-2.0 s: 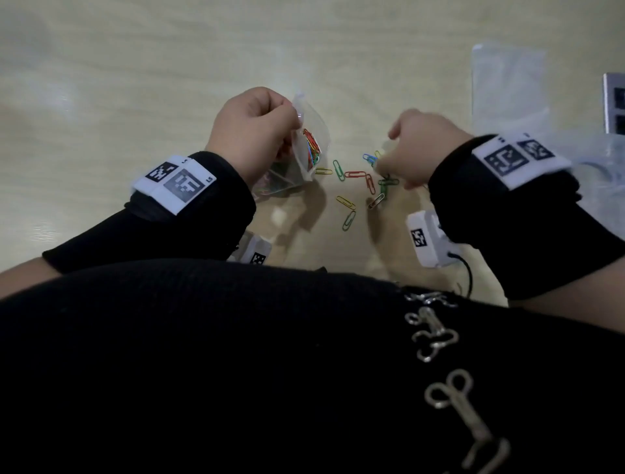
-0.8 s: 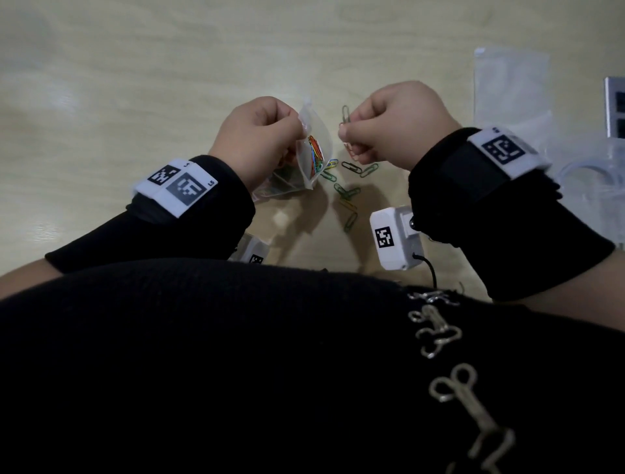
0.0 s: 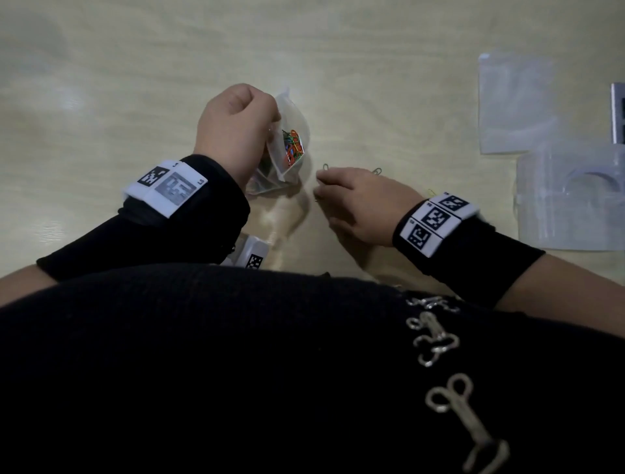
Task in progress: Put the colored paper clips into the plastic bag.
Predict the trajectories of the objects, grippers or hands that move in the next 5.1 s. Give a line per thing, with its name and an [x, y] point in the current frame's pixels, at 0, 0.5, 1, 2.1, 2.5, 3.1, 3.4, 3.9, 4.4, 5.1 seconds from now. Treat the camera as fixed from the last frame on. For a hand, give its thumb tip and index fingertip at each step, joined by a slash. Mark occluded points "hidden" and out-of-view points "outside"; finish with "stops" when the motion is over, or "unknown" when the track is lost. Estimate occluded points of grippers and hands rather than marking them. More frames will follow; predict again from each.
clear zip bag of paper clips: [281, 147] [301, 155] [314, 163] stops
yellow paper clip: hidden [358, 218] [358, 218] [358, 218] [358, 218] [358, 218] [358, 218] [359, 201] [361, 184] hidden
dark red paper clip: hidden hidden hidden hidden hidden [397, 214] [397, 214] [397, 214] [397, 214] [328, 245]
left hand: [271, 112]/[277, 120] [301, 125]/[301, 127] [324, 136]/[322, 137] [316, 138]/[316, 140] [318, 139]/[318, 141] [317, 136]/[317, 140] [315, 138]/[317, 141] [311, 137]/[312, 141] stops
right hand: [331, 218]/[316, 185] [369, 181]/[362, 182] [331, 142]/[339, 132] [381, 197]/[377, 187] [379, 192]/[378, 195] [393, 144]/[378, 136] [436, 202]/[448, 189] [358, 200]/[343, 188] [362, 179]/[361, 185] [331, 228]/[361, 194]

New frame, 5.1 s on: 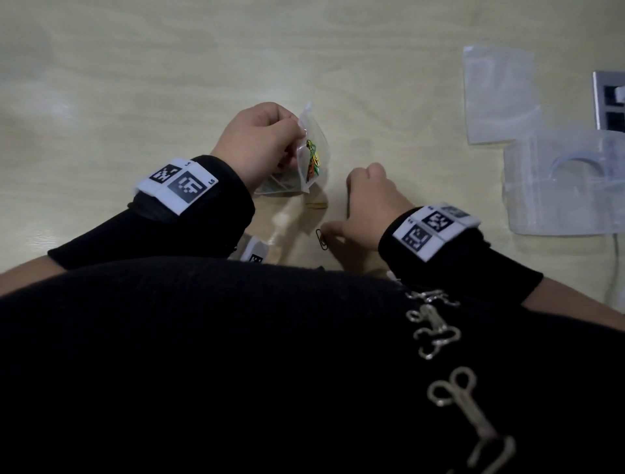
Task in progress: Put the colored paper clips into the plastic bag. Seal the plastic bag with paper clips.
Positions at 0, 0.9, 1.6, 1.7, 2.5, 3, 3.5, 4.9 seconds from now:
clear zip bag of paper clips: [305, 156] [304, 157] [304, 156] [305, 156] [278, 138] [275, 138] [310, 158] [436, 158]
yellow paper clip: hidden hidden [340, 176] [345, 146] hidden hidden hidden hidden
left hand: [297, 131]/[299, 135] [298, 132]/[300, 135] [295, 133]/[296, 136] [297, 134]/[298, 136] [266, 99]/[268, 101] [264, 102]/[268, 102] [325, 129]/[324, 135] [435, 179]/[426, 176]
right hand: [324, 222]/[352, 187] [343, 205]/[346, 202] [345, 178]/[346, 178] [338, 155]/[344, 157] [307, 209]/[316, 187] [327, 203]/[318, 198] [370, 166]/[369, 163] [505, 136]/[503, 139]

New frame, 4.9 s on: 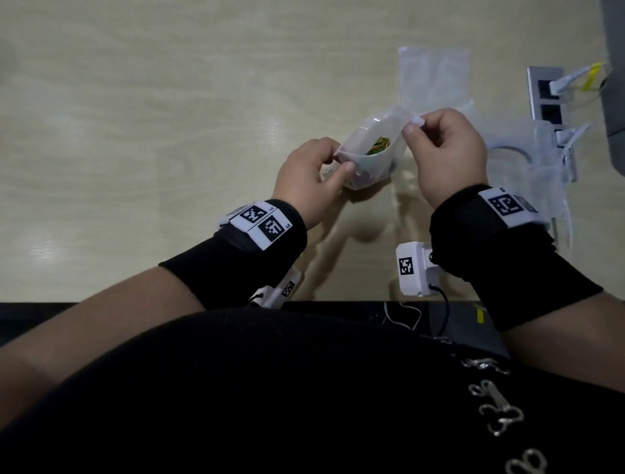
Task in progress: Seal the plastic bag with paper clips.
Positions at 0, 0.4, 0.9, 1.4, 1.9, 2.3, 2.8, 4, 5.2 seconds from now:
clear zip bag of paper clips: [374, 150] [372, 149] [389, 153] [386, 160] [390, 153] [349, 128] stops
empty clear zip bag: [436, 81] [436, 81] [436, 81] [436, 81] [436, 81] [436, 81] [436, 81] [429, 128] [492, 183]
clear plastic box with handled lid: [513, 166] [513, 166] [513, 166] [513, 166] [513, 166] [513, 166] [513, 166] [500, 170] [505, 165]
left hand: [350, 164]/[346, 162] [335, 127]/[328, 131] [411, 142]/[408, 120] [405, 129]/[397, 125] [351, 119]/[347, 121] [344, 99]/[328, 58] [368, 190]/[367, 137] [391, 141]/[378, 152] [491, 200]/[477, 187]
right hand: [410, 121]/[411, 125] [430, 118]/[439, 122] [421, 134]/[417, 133] [432, 135]/[425, 135] [423, 140]/[422, 136] [421, 108]/[422, 105] [407, 139]/[405, 142] [448, 193]/[488, 165] [584, 179]/[593, 160]

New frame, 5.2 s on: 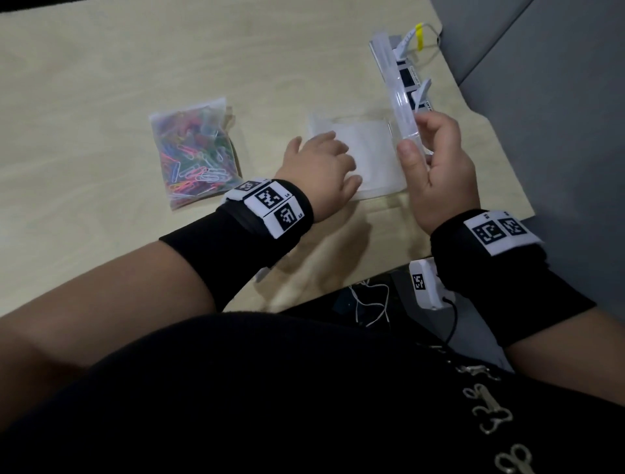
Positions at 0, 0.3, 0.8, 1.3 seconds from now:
clear plastic box with handled lid: [376, 137] [375, 136] [363, 155] [368, 153]
left hand: [359, 176]/[351, 167] [362, 197]/[340, 185] [302, 151]/[295, 142] [326, 156]/[304, 134]
right hand: [408, 138]/[419, 116] [406, 139]/[418, 118] [334, 201]/[344, 155] [329, 201]/[339, 167]

